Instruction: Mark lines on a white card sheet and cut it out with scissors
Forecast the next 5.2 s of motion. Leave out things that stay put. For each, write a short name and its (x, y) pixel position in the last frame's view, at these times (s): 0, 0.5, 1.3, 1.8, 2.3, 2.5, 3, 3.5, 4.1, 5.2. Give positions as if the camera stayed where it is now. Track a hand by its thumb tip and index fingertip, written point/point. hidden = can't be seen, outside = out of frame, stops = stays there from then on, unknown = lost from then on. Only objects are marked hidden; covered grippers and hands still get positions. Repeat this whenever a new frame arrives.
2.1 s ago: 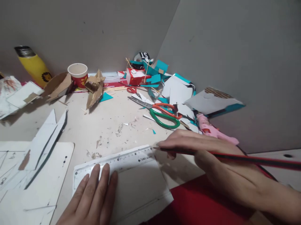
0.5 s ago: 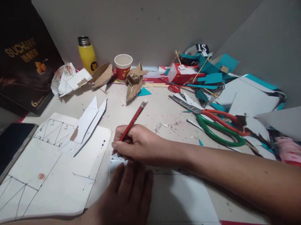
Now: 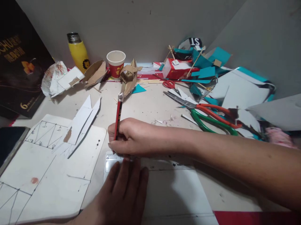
red and black pencil: (118, 122) (120, 125) (139, 132) (146, 135) (159, 135) (166, 136) (185, 139) (209, 138) (237, 143) (267, 149)
left hand: (138, 194)/(145, 173) (137, 196)/(145, 172) (138, 195)/(145, 172) (137, 195)/(146, 173) (137, 199)/(146, 172) (137, 198)/(146, 172) (147, 222)/(145, 175) (151, 224)/(148, 173) outside/(149, 173) outside/(151, 172)
right hand: (116, 147)/(120, 149) (119, 149)/(128, 150) (128, 152)/(137, 156) (134, 153)/(141, 157) (141, 153)/(151, 157) (146, 152)/(156, 157) (158, 151)/(167, 157) (166, 150)/(176, 159) (179, 154)/(189, 161) (202, 155)/(205, 162)

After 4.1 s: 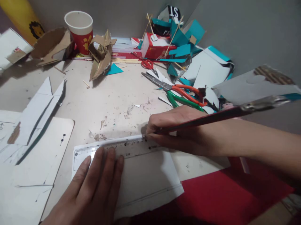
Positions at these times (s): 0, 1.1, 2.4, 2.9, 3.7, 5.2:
red and black pencil: (202, 120) (226, 122) (196, 166) (196, 186) (200, 197) hidden
clear plastic ruler: (120, 153) (122, 152) (130, 171) (140, 192) (143, 198) hidden
white card sheet: (125, 175) (125, 175) (125, 175) (125, 175) (132, 193) (161, 215)
left hand: (125, 212)/(123, 163) (129, 213)/(125, 162) (118, 218)/(127, 189) (108, 219)/(118, 188) (84, 185)/(62, 175) unknown
right hand: (151, 138)/(160, 144) (172, 136)/(175, 142) (169, 163)/(160, 136) (173, 184)/(163, 164) (192, 185)/(180, 185) unknown

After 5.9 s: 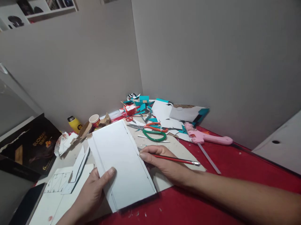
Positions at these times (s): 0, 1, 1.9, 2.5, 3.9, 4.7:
red and black pencil: (170, 158) (164, 157) (159, 157) (160, 158) (104, 159) (104, 159)
white card sheet: (121, 164) (124, 163) (126, 161) (127, 163) (96, 151) (96, 150)
large scissors with green and orange handles: (146, 129) (146, 129) (146, 129) (146, 129) (143, 130) (140, 124)
left hand: (114, 169)/(119, 161) (120, 174)/(125, 165) (109, 160)/(116, 160) (110, 162)/(114, 163) (92, 153)/(92, 149) (90, 153)/(92, 148)
right hand: (138, 155)/(141, 161) (138, 154)/(140, 157) (138, 153)/(140, 155) (137, 155)/(140, 157) (143, 135)/(143, 130) (139, 130)/(139, 127)

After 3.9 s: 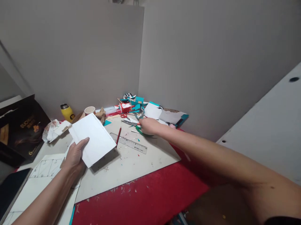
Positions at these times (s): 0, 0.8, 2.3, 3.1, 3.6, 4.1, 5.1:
white card sheet: (93, 139) (92, 138) (85, 122) (76, 119) (76, 120) (80, 123) (82, 124)
large scissors with green and orange handles: (137, 126) (135, 120) (139, 133) (132, 149) stops
left hand: (91, 140)/(89, 136) (89, 139)/(90, 135) (99, 139)/(94, 129) (94, 136)/(84, 127) (98, 141)/(89, 129) stops
right hand: (137, 129)/(136, 126) (134, 125)/(134, 122) (130, 135)/(133, 140) (136, 158)/(128, 162) (135, 160)/(127, 162) (136, 160)/(128, 164) (134, 158)/(131, 167)

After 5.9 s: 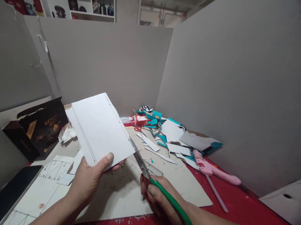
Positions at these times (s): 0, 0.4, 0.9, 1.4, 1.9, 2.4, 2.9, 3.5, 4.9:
white card sheet: (100, 132) (101, 133) (101, 133) (104, 134) (105, 135) (107, 135) (103, 143) (105, 144) (106, 145)
left hand: (113, 154)/(105, 138) (113, 154)/(104, 137) (113, 153)/(108, 138) (115, 156)/(109, 143) (116, 156)/(108, 142) (115, 155)/(112, 141) (107, 144)/(102, 134) (108, 148)/(105, 137) (110, 148)/(108, 140)
right hand: (148, 185)/(146, 199) (147, 183)/(148, 202) (147, 183)/(149, 202) (147, 181)/(146, 200) (147, 183)/(147, 203) (147, 182)/(150, 202) (147, 186)/(151, 203) (147, 182)/(151, 205) (152, 189)/(149, 200)

